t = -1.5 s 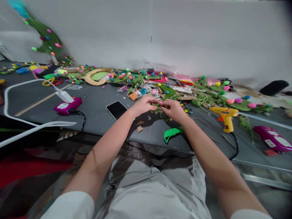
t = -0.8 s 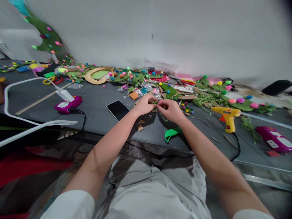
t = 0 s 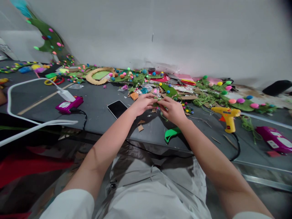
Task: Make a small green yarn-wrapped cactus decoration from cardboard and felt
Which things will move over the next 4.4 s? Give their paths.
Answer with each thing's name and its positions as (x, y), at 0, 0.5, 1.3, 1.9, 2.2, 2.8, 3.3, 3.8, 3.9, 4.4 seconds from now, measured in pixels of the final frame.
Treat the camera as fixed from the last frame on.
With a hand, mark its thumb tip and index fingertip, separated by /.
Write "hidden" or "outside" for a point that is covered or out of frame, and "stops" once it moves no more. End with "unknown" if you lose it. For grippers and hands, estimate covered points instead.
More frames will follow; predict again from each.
small green yarn-wrapped cactus piece: (156, 103) (156, 100) (157, 99) (155, 95) (153, 94) (139, 81) (156, 95) stops
left hand: (157, 101)/(157, 98) (156, 98)/(153, 96) (157, 98)/(155, 94) (154, 95)/(153, 90) (153, 94)/(151, 89) (140, 86)/(137, 82) (154, 96)/(155, 91) (156, 97)/(157, 91) stops
right hand: (160, 106)/(156, 104) (160, 105)/(157, 103) (160, 103)/(161, 104) (169, 95)/(170, 106) (169, 95)/(174, 105) (188, 95)/(188, 103) (193, 117)/(194, 121) (154, 101)/(156, 105) (157, 100)/(157, 104) (159, 100)/(161, 106)

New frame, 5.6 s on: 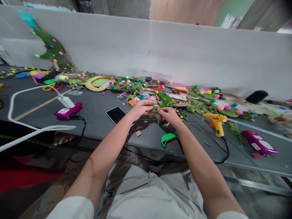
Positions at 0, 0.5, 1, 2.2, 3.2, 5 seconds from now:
small green yarn-wrapped cactus piece: (155, 109) (157, 111) (157, 110) (156, 107) (146, 95) (145, 96)
red and yellow handled scissors: (180, 90) (180, 90) (180, 90) (180, 90) (180, 91) (166, 102)
left hand: (154, 108)/(156, 104) (155, 110)/(154, 107) (154, 109)/(154, 108) (153, 106)/(153, 104) (143, 94)/(145, 94) (142, 98)/(143, 99)
right hand: (158, 111)/(161, 117) (162, 109)/(166, 113) (164, 105)/(165, 110) (191, 92)/(188, 100) (179, 91)/(180, 90) (170, 106)/(174, 101)

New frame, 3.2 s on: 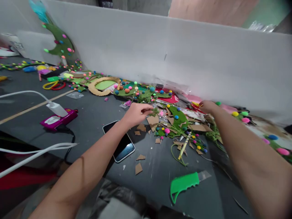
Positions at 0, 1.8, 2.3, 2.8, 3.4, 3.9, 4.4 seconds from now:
small green yarn-wrapped cactus piece: (155, 112) (154, 114) (155, 114) (155, 115) (164, 123) (171, 135) (168, 139)
red and yellow handled scissors: (196, 106) (182, 129) (179, 131) (179, 130) (195, 128) (200, 132) (200, 132)
left hand: (151, 111)/(154, 110) (149, 117)/(151, 118) (150, 117)/(153, 116) (150, 117)/(153, 117) (161, 126)/(163, 120) (169, 137)/(172, 134) (168, 138)/(168, 134)
right hand: (195, 107)/(197, 105) (188, 138)/(194, 131) (178, 136)/(187, 132) (184, 136)/(191, 135) (194, 124)/(195, 122) (172, 142)/(171, 138) (171, 140)/(169, 141)

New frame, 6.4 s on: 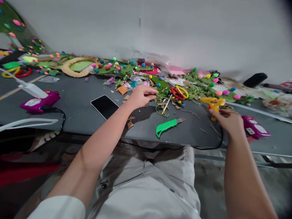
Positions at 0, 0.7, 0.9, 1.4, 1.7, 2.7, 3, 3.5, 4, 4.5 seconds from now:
yellow hot glue gun: (214, 105) (190, 103) (182, 106) (182, 107) (181, 107) (180, 107) (186, 103) (223, 103) (220, 109) (220, 109)
right hand: (211, 111)/(217, 113) (178, 105)/(181, 108) (173, 110)/(174, 112) (174, 112)/(173, 111) (174, 112)/(173, 111) (174, 112)/(173, 112) (177, 106)/(179, 107) (210, 105)/(217, 108) unknown

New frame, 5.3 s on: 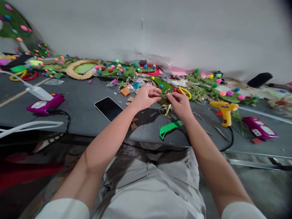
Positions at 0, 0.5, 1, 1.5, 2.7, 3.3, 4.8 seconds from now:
small green yarn-wrapped cactus piece: (164, 97) (164, 98) (165, 97) (158, 96) (147, 99) stops
left hand: (161, 100)/(161, 94) (162, 101)/(162, 95) (161, 100)/(161, 94) (156, 98)/(155, 92) (145, 100)/(146, 93) (145, 100)/(146, 93) (146, 102)/(147, 95)
right hand: (166, 95)/(164, 99) (166, 93)/(165, 99) (170, 91)/(170, 95) (180, 88)/(180, 94) (144, 101)/(148, 102) (145, 100)/(148, 102) (146, 97)/(150, 101)

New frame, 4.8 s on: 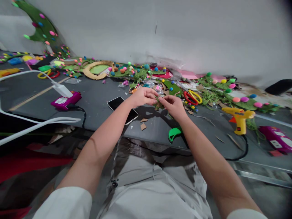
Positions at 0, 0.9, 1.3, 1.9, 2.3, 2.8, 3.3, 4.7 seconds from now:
right hand: (158, 99)/(160, 103) (157, 99)/(161, 104) (162, 95)/(161, 101) (166, 94)/(166, 99) (165, 95)/(165, 100) (158, 100)/(159, 102) (162, 95)/(160, 100) (162, 100)/(158, 93)

